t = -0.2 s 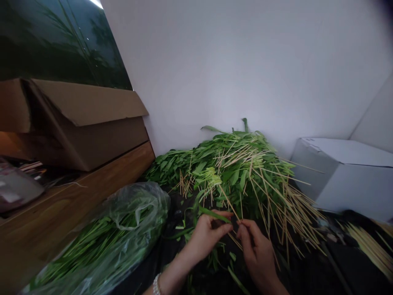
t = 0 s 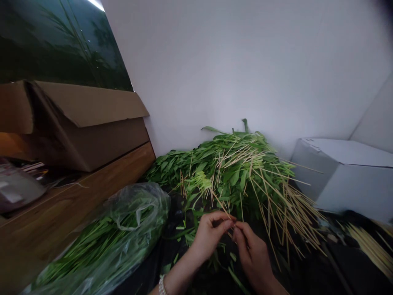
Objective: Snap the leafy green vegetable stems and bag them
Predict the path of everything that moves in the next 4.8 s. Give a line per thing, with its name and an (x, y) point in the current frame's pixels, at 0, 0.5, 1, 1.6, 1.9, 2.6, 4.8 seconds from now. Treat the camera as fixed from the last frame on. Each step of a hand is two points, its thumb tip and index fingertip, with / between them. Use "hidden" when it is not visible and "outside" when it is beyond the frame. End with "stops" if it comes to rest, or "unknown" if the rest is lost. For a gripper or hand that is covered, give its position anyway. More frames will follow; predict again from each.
bamboo skewer threaded with green leaves: (201, 183) (195, 159) (181, 143) (187, 157) (187, 157) (187, 157) hidden
left hand: (234, 220)/(235, 220) (228, 217)/(229, 210) (191, 176)/(192, 172) (190, 174)/(189, 174) (191, 225)/(193, 226) (193, 235)/(195, 236) (105, 248)/(104, 226)
right hand: (236, 233)/(230, 229) (229, 236)/(222, 236) (229, 236)/(222, 235) (231, 234)/(225, 233) (232, 233)/(227, 235) (242, 245)/(242, 243) (242, 241)/(239, 243)

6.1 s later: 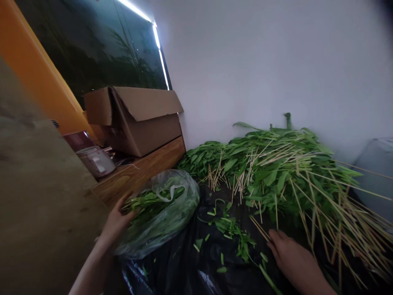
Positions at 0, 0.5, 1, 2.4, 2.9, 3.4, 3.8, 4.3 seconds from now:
bunch of leafy green stems: (146, 203) (160, 198) (162, 200) hidden hidden hidden (224, 232) (233, 250)
left hand: (142, 211)/(135, 194) (162, 205)/(155, 193) (167, 206)/(160, 192) unknown
right hand: (274, 241)/(270, 241) (273, 242)/(270, 243) (274, 241)/(270, 241) (273, 241)/(272, 241) (274, 241)/(272, 243) (274, 241)/(272, 240) (277, 237)/(274, 239) (266, 236)/(270, 243)

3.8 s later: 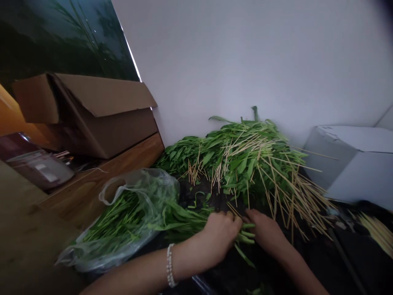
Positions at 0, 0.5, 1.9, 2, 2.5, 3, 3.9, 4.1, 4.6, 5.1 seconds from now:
bunch of leafy green stems: (200, 224) (207, 239) stops
thin green stem with narrow leaves: hidden hidden (220, 202) (222, 205) (226, 209) (222, 206) (224, 212) (238, 207) hidden hidden
left hand: (230, 238)/(237, 229) (207, 190)/(209, 189) (205, 201)/(208, 199) (211, 204)/(213, 203) (219, 209)/(223, 206) (200, 196)/(203, 198) (217, 210)/(221, 212) (198, 192)/(201, 194) (196, 188)/(198, 190) (206, 193)/(206, 197)
right hand: (248, 218)/(246, 221) (239, 220)/(242, 225) (239, 212)/(237, 213) (239, 215)/(236, 214) (238, 216)/(233, 213) (239, 214)/(235, 216) (235, 219)/(230, 220) (245, 213)/(241, 213) (232, 222)/(229, 222) (243, 210)/(241, 210)

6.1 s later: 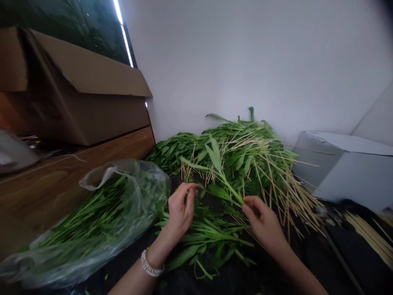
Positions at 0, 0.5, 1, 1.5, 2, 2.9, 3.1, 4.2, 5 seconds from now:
branching green stalk with broad leaves: (223, 179) (216, 188) (216, 189) (218, 197) (219, 200) (216, 204) (217, 194) (221, 202) (220, 204)
left hand: (192, 189)/(199, 188) (201, 192)/(207, 191) (202, 192)/(206, 188) (206, 195)/(210, 191) (206, 196)/(210, 190) (197, 193)/(202, 193) (180, 179)/(184, 181) (210, 200)/(211, 196) (210, 203)/(210, 201)
right hand: (243, 205)/(242, 203) (240, 207)/(238, 212) (240, 207)/(240, 208) (239, 210)/(236, 209) (238, 211)/(235, 210) (238, 211)/(235, 210) (242, 207)/(240, 207) (241, 212)/(236, 207) (239, 213)/(233, 208)

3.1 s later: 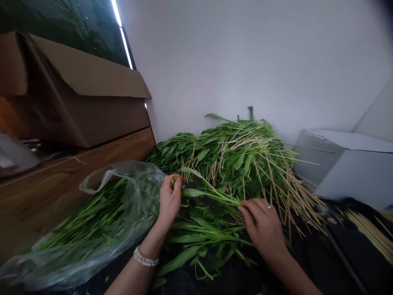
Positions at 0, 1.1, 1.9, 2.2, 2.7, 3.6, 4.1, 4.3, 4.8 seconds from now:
branching green stalk with broad leaves: (217, 194) (221, 202) (220, 204) (221, 203) (220, 206) (221, 204) (221, 206) (221, 207) (223, 197)
left hand: (180, 179)/(185, 181) (210, 200)/(211, 196) (210, 203)/(210, 201) (210, 202)/(211, 201) (208, 204)/(212, 203) (211, 204)/(215, 201) (212, 210)/(216, 208) (212, 209)/(217, 210) (191, 184)/(195, 183)
right hand: (242, 207)/(241, 207) (241, 212)/(236, 207) (239, 213)/(234, 208) (241, 212)/(234, 205) (238, 213)/(232, 210) (239, 212)/(234, 210) (238, 215)/(231, 211) (237, 215)/(230, 213) (241, 207)/(237, 207)

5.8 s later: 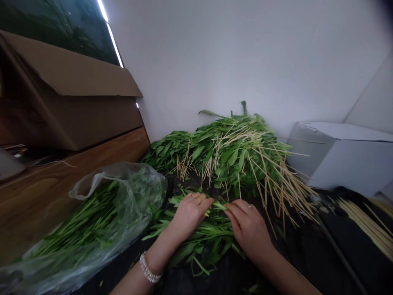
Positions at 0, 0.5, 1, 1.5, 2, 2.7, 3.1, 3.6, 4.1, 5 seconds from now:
left hand: (208, 207)/(213, 203) (201, 199)/(205, 201) (188, 185)/(192, 187) (210, 214)/(216, 205) (206, 205)/(211, 203) (189, 184)/(193, 186) (216, 213)/(217, 209) (209, 211)/(213, 206) (207, 207)/(209, 204) (207, 206)/(211, 204)
right hand: (229, 211)/(223, 208) (226, 211)/(223, 211) (231, 208)/(227, 207) (230, 212)/(223, 207) (226, 210)/(223, 211) (231, 207)/(227, 206) (231, 208)/(228, 212) (229, 208)/(227, 197) (234, 203)/(240, 213) (241, 206)/(236, 206)

